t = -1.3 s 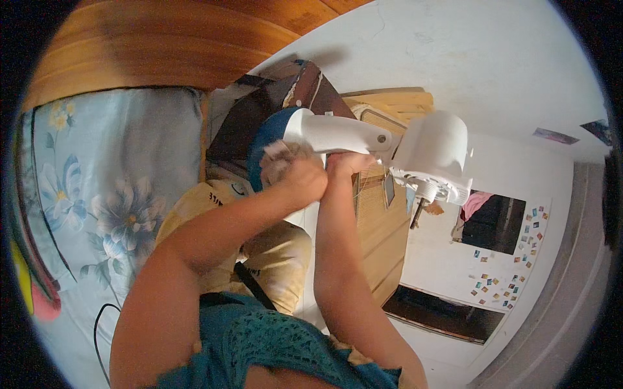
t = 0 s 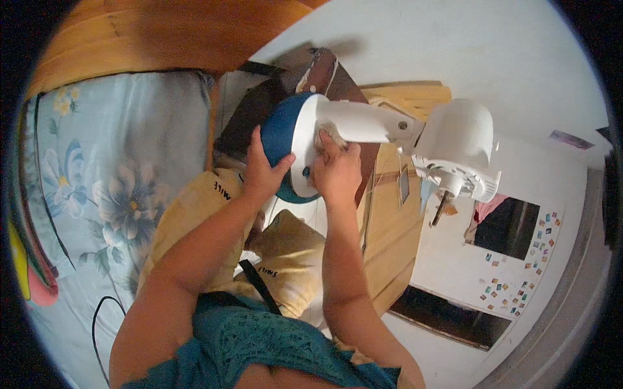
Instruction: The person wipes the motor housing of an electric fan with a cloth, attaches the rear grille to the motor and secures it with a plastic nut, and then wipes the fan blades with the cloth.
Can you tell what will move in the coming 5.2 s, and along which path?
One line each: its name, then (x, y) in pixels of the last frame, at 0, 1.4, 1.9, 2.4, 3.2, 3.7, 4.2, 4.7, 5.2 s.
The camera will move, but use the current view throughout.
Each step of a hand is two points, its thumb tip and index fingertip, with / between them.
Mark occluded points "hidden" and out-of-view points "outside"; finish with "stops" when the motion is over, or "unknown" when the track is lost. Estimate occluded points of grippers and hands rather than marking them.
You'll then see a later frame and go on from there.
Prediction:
beige cleaning cloth: (328, 139) (354, 156) (312, 120) (281, 168) (294, 154) (283, 197) (291, 119) (281, 171) (285, 230)
left hand: (291, 157)/(257, 127) (289, 154)/(263, 130) (286, 152)/(265, 128) (266, 136)/(261, 126) (279, 143)/(269, 131) (272, 132)/(267, 131) (269, 137)/(268, 135) (251, 127)/(272, 131) (276, 156)/(260, 143)
right hand: (322, 156)/(326, 135) (362, 158)/(365, 136) (314, 128)/(322, 108) (284, 162)/(297, 149) (299, 121)/(311, 123) (289, 182)/(296, 161) (301, 91)/(310, 95) (280, 181)/(289, 161) (296, 229)/(301, 211)

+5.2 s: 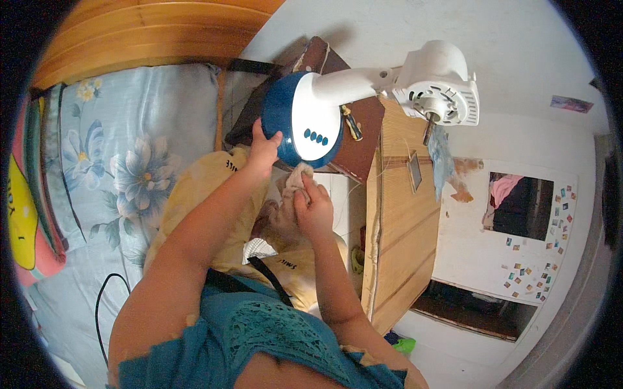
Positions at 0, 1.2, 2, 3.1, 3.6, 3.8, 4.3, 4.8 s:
beige cleaning cloth: (290, 194) (273, 116) (316, 183) (317, 156) (314, 171) (323, 161) (295, 146) (338, 167)
left hand: (278, 128)/(264, 121) (251, 131)/(285, 140) (285, 138)/(285, 145) (288, 138)/(291, 148) (284, 138)/(286, 149) (281, 135)/(289, 146) (278, 139)/(283, 147) (282, 137)/(284, 144)
right hand: (300, 193)/(305, 176) (272, 100)/(276, 90) (317, 192)/(320, 170) (322, 151)/(321, 124) (317, 182)/(326, 155) (334, 154)/(347, 133) (294, 166)/(295, 138) (345, 167)/(345, 148)

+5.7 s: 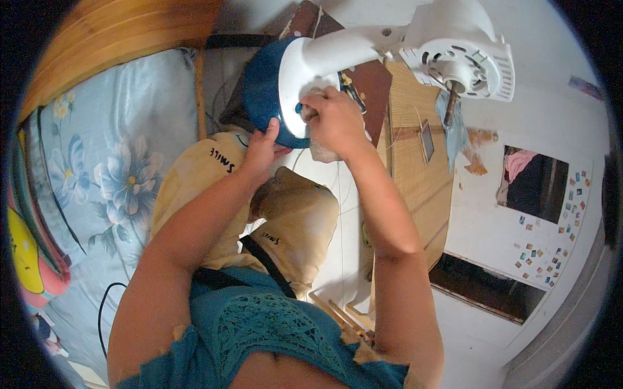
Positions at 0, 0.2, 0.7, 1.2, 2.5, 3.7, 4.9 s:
white and blue fan body: (350, 49) (352, 48) (352, 46) (352, 45) (332, 43) (282, 25) (367, 34)
beige cleaning cloth: (320, 136) (327, 140) (321, 142) (280, 115) (339, 121) (286, 186) (336, 44)
left hand: (275, 118)/(280, 122) (275, 119)/(279, 123) (276, 118)/(281, 123) (259, 113)/(284, 119) (282, 123)/(278, 123) (255, 100)/(266, 105) (516, 48)/(481, 11)
right hand: (319, 115)/(306, 99) (333, 127)/(319, 106) (335, 120)/(345, 101) (286, 105)/(285, 81) (351, 104)/(352, 88) (308, 178)/(308, 159) (364, 70)/(408, 66)

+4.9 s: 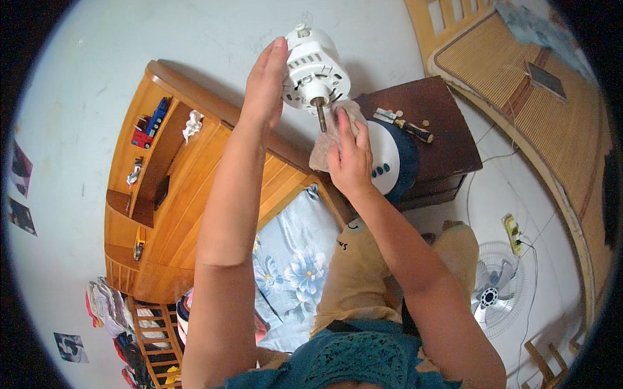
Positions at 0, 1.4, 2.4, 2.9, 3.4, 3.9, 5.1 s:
white and blue fan body: (336, 112) (349, 118) stops
beige cleaning cloth: (331, 138) (351, 163) (443, 115) stops
left hand: (280, 39)/(286, 42) (279, 43)/(291, 43) (277, 47)/(286, 46) (245, 59)/(271, 56) (284, 133)/(299, 131) (351, 228)/(350, 216) (364, 236)/(361, 221)
right hand: (336, 144)/(343, 111) (351, 156)/(342, 136) (429, 101)/(427, 83) (460, 129)/(464, 115) (480, 266)/(480, 264) (457, 298)/(458, 298) (458, 280)/(460, 282)

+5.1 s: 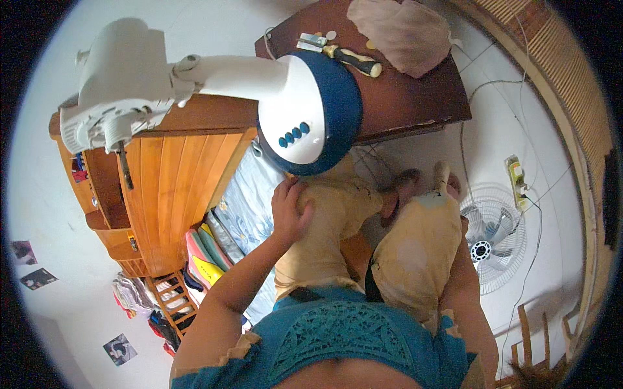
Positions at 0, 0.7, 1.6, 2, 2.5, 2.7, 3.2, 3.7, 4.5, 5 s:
white wire rear grille: (481, 251) (481, 251) (491, 245) (504, 284) (305, 294) (271, 292) (241, 286) (221, 271) (242, 231) (234, 223)
white plastic nut: hidden hidden hidden hidden (399, 285) (358, 273) (306, 254) (276, 241) (232, 244) (291, 212)
left hand: (311, 201)/(305, 184) (311, 202)/(306, 184) (313, 204)/(304, 186) (355, 238)/(354, 205) (289, 282)/(304, 250) (265, 281)/(278, 252) (254, 284)/(261, 256) (250, 279)/(256, 253) (267, 269)/(269, 247) (260, 270)/(257, 244)
right hand: (454, 218)/(456, 221) (453, 224)/(456, 221) (466, 237)/(474, 234) (447, 287)/(455, 279) (333, 317)/(346, 310) (317, 310)/(321, 290) (342, 223)/(315, 201) (276, 246)/(269, 230) (218, 227)/(216, 235) (265, 196)/(277, 186)

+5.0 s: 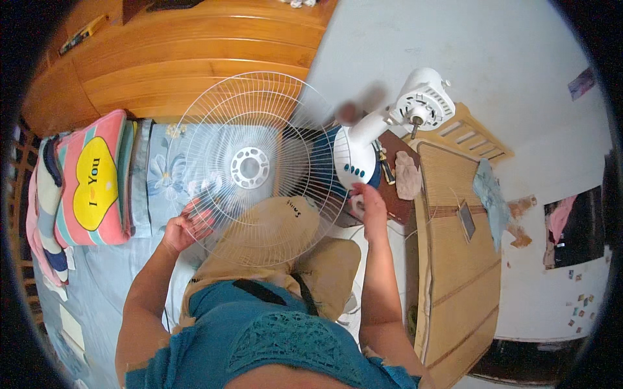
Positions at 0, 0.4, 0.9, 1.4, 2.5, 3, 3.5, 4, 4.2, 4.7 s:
white wire rear grille: (250, 167) (246, 166) (253, 165) (365, 144) (396, 118) (396, 108) stops
white plastic nut: (357, 205) (354, 207) (366, 220) (420, 223) (406, 191) (398, 184) (394, 184) (401, 185) (395, 183) (406, 183)
left hand: (188, 225)/(198, 199) (188, 220)/(190, 192) (188, 219)/(192, 188) (245, 177)/(254, 138) (309, 72)/(311, 69) (319, 53)/(322, 53) (318, 48)/(322, 49) (320, 55)/(323, 55) (318, 51)/(320, 52) (314, 55)/(317, 56)
right hand: (365, 189)/(354, 188) (350, 205)/(352, 191) (354, 215)/(359, 197) (432, 212)/(427, 202) (416, 183)/(415, 176) (408, 176)/(408, 169) (403, 175)/(401, 170) (410, 175)/(407, 172) (405, 174)/(402, 170) (416, 173)/(410, 168)

